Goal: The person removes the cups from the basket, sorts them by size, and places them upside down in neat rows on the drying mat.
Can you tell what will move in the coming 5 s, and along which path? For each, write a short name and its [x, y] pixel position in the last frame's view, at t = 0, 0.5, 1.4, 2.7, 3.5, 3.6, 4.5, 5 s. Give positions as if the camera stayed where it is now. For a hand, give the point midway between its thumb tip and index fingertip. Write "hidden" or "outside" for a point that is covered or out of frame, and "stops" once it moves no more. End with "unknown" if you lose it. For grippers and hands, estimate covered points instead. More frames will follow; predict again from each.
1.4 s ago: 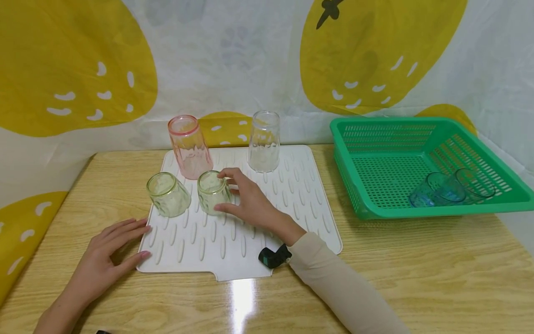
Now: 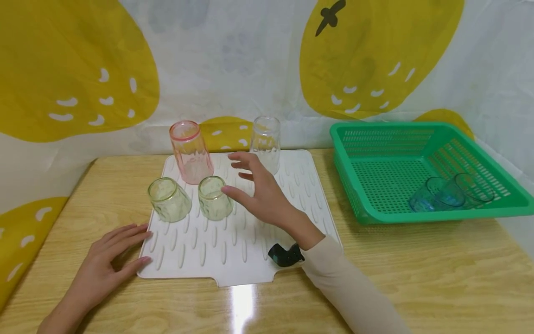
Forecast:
left hand: [153, 251] [153, 251] [165, 247] [228, 247] [243, 244] [243, 245] [241, 244] [254, 239]
right hand: [231, 174] [256, 179] [341, 172] [422, 175] [429, 185] [429, 186] [429, 195] [430, 188]

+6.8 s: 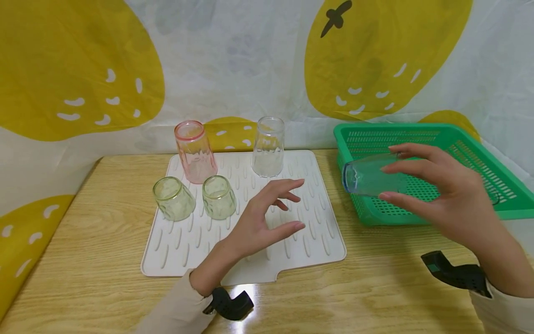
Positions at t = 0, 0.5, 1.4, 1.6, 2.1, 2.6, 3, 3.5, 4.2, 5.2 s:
small blue glass cup: [373, 176] [337, 188] [313, 201] [314, 204] [315, 212] [312, 217] [308, 218] [306, 214] [300, 196] [285, 184]
left hand: [308, 204] [312, 200] [310, 204] [309, 206] [312, 214] [314, 217] [313, 216] [305, 210] [262, 232] [171, 237]
right hand: [391, 187] [355, 200] [334, 210] [332, 212] [321, 225] [316, 234] [314, 235] [312, 228] [311, 204] [298, 192]

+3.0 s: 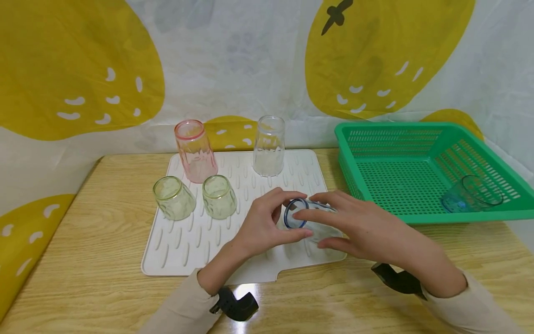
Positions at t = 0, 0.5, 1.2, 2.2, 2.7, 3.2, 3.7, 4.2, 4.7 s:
small blue glass cup: [309, 218] [306, 214] [300, 195] [285, 184] [278, 180] [268, 187] [259, 197] stops
left hand: [313, 216] [306, 210] [262, 232] [171, 237] [149, 239] [154, 254] stops
right hand: [315, 235] [313, 228] [312, 204] [299, 192] [291, 186] [280, 190] [271, 200] stops

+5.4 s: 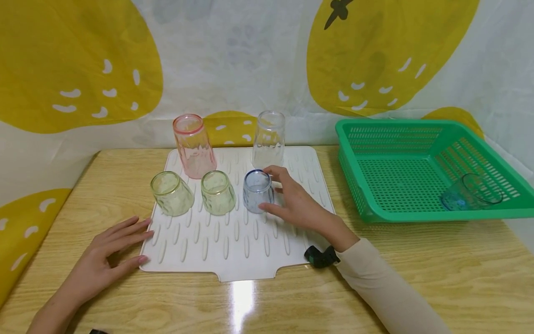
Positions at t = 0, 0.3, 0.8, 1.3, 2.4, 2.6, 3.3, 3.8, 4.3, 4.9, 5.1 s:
right hand: [268, 189] [277, 178] [292, 172] [338, 172] [407, 172] [416, 174] [445, 176] [457, 173] [468, 173] [467, 178] [467, 179]

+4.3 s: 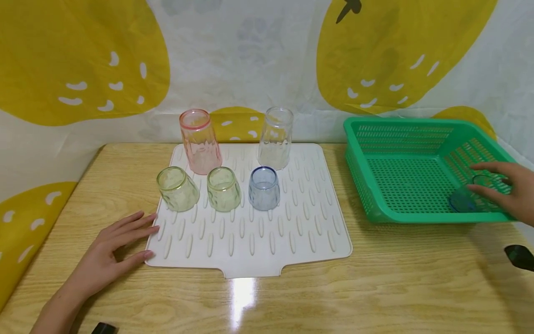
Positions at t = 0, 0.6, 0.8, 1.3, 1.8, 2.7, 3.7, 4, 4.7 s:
blue glass cup: [478, 194] [478, 193] [478, 193] [475, 196] [458, 184] [439, 179] [409, 174] [400, 171] [403, 158]
right hand: [479, 175] [478, 179] [478, 181] [475, 188] [462, 177] [443, 183] [411, 180] [402, 178] [411, 167]

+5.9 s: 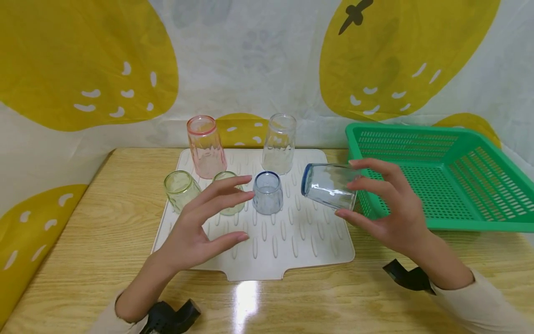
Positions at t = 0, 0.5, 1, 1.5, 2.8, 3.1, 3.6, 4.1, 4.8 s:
blue glass cup: [330, 186] [305, 204] [292, 214] [292, 217] [286, 222] [285, 223] [286, 225] [292, 212] [308, 191]
left hand: [256, 216] [270, 215] [276, 217] [282, 218] [288, 222] [290, 224] [287, 223] [255, 220] [201, 231]
right hand: [353, 200] [327, 221] [317, 234] [319, 236] [296, 236] [291, 238] [294, 237] [305, 221] [324, 198]

